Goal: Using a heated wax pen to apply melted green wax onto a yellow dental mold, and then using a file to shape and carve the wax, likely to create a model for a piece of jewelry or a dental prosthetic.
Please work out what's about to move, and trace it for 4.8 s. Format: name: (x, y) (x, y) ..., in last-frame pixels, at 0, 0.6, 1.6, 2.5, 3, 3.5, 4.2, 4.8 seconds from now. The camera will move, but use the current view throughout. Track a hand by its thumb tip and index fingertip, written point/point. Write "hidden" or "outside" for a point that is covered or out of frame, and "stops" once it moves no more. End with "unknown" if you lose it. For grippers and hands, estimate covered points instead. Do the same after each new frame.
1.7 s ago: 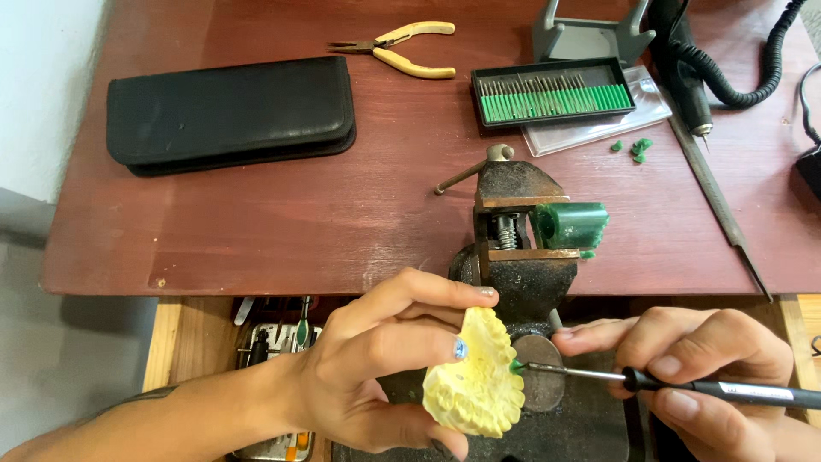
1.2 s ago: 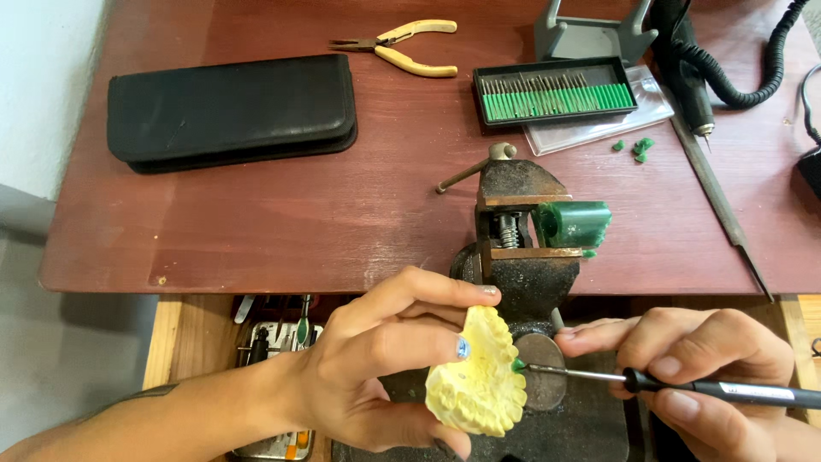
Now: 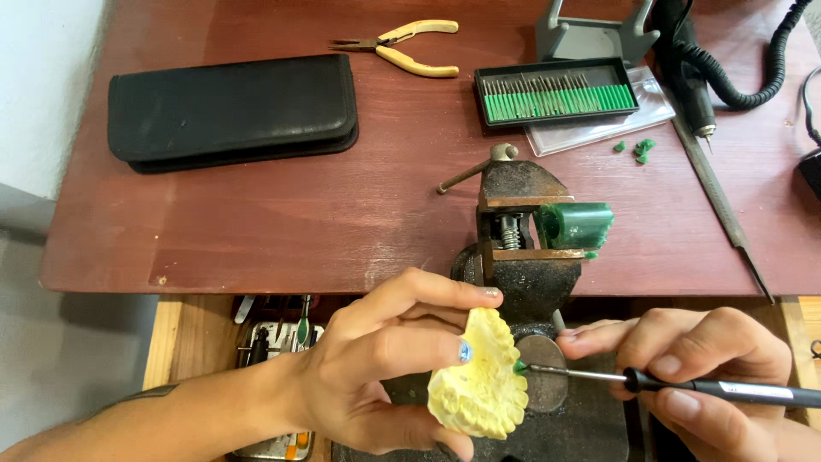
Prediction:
black-handled wax pen: (680, 385) (682, 385) (682, 379) (678, 377) (677, 371) stops
left hand: (460, 447)/(462, 353) (464, 448)/(462, 356) (465, 455)/(459, 364) (475, 449)/(466, 378) stops
right hand: (672, 398)/(669, 374) (678, 396)/(673, 376) (683, 389)/(675, 369) (672, 389)/(667, 368) (678, 375)/(664, 359) (673, 371)/(661, 358) (675, 368)/(662, 356) (670, 376)/(659, 359)

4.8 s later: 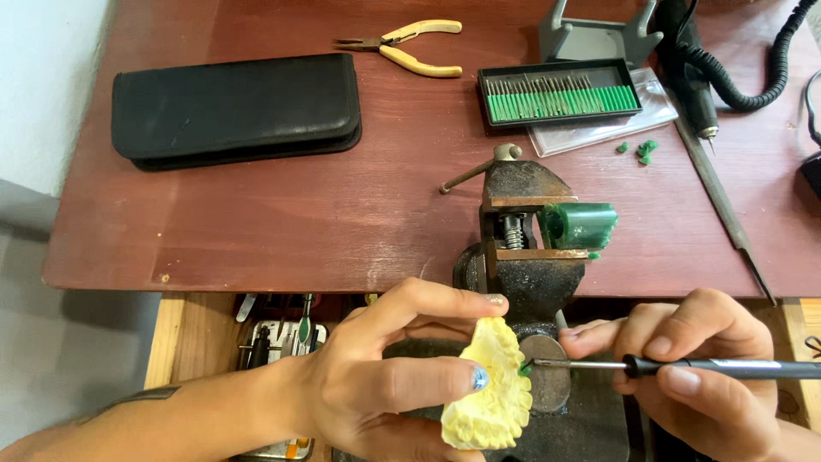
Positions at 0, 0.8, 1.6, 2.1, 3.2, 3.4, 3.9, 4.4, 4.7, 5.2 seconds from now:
yellow dental mold: (493, 388) (494, 390) (494, 389) (493, 389) (486, 377) stops
left hand: (477, 452)/(470, 379) (477, 454)/(470, 382) (473, 456)/(471, 379) (479, 453)/(471, 378) (468, 449)/(465, 346) (470, 446)/(467, 344) (467, 443)/(468, 341) stops
right hand: (675, 376)/(664, 360) (677, 368)/(665, 356) (669, 356)/(658, 349) (673, 355)/(660, 347) (678, 391)/(666, 371) (680, 390)/(665, 370) (682, 387)/(671, 367) (678, 387)/(667, 367) (671, 384)/(660, 364) (677, 389)/(666, 368)

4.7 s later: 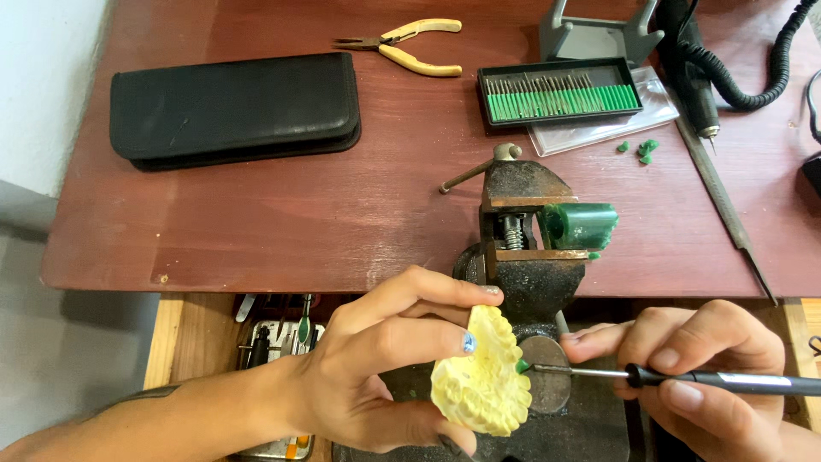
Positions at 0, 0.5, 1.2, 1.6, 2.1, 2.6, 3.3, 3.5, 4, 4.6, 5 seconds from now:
yellow dental mold: (484, 376) (484, 376) (485, 376) (484, 377) (484, 376) (484, 376) (474, 378) (473, 379) (472, 376) (473, 423) (484, 413)
black-handled wax pen: (679, 379) (680, 379) (678, 375) (678, 373) (678, 373) (679, 372) (724, 313) (735, 294) (735, 287) (732, 284) (724, 283)
left hand: (462, 440)/(468, 339) (466, 442)/(467, 344) (465, 442)/(467, 342) (465, 442)/(467, 344) (464, 434)/(465, 339) (462, 435)/(468, 339) (440, 424)/(450, 350) (442, 425)/(447, 348) (423, 397)/(446, 339) outside/(430, 412) outside/(469, 345)
right hand: (673, 386)/(662, 366) (680, 391)/(668, 370) (673, 386)/(661, 366) (669, 378)/(662, 359) (675, 375)/(662, 359) (679, 380)/(666, 364) (746, 333)/(731, 311) (748, 308)/(734, 287) (737, 298)/(727, 282) (722, 291)/(713, 278) (725, 292)/(716, 276)

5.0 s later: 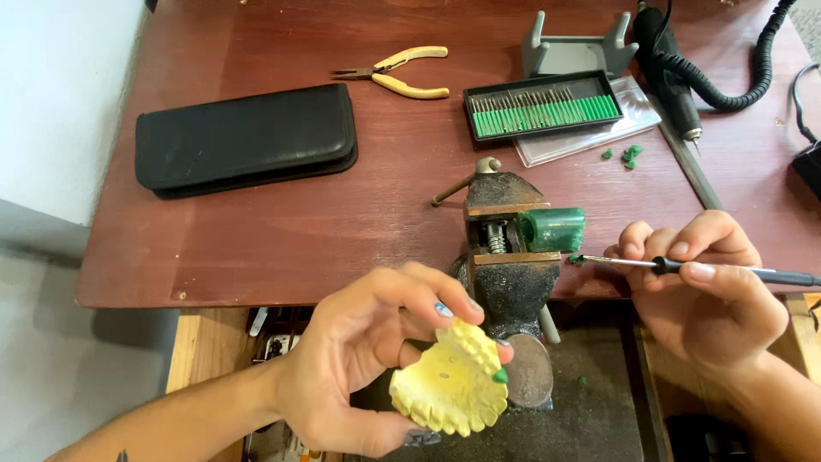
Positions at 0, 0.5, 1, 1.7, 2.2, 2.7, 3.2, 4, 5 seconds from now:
yellow dental mold: (452, 382) (449, 384) (449, 374) (457, 366) (460, 369) (461, 367) (456, 366) (452, 368) (447, 366)
black-handled wax pen: (694, 268) (692, 269) (697, 267) (693, 263) (691, 262) (693, 264) (697, 267) (656, 383) (646, 379)
left hand: (415, 433)/(437, 323) (424, 432)/(429, 355) (426, 421)/(426, 334) (430, 424)/(422, 322) (438, 426)/(426, 326) (430, 419)/(429, 322) (429, 405)/(429, 320) (421, 405)/(425, 322) (415, 405)/(424, 324)
right hand: (696, 277)/(686, 262) (694, 278)/(683, 263) (694, 278)/(688, 260) (687, 271)/(682, 255) (684, 272)/(678, 256) (687, 271)/(679, 256) (690, 279)/(683, 260) (655, 396)/(655, 378) (648, 394)/(643, 371)

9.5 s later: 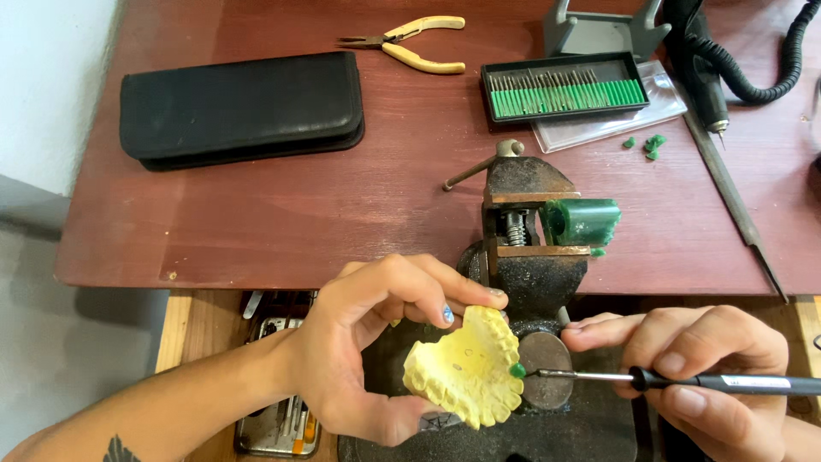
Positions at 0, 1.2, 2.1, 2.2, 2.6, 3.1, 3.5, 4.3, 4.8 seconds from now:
yellow dental mold: (467, 370) (473, 403) (500, 410) (497, 409) (491, 417) (482, 430) (480, 437) (483, 393) (441, 371)
black-handled wax pen: (679, 381) (702, 345) (711, 347) (712, 348) (724, 338) (710, 344) (698, 340) (707, 337) (705, 330)
left hand: (430, 412)/(441, 320) outside/(428, 397) (462, 431)/(471, 451) (485, 439)/outside (460, 453)/(452, 457) (456, 446)/outside (448, 449)/outside (412, 407)/(437, 356) (421, 453)/(420, 391)
right hand: (678, 395)/(671, 373) (697, 353)/(691, 338) (707, 358)/(687, 333) (708, 358)/(689, 333) (726, 356)/(709, 332) (731, 354)/(716, 337) (724, 349)/(710, 333) (717, 340)/(708, 328) (716, 340)/(706, 325)

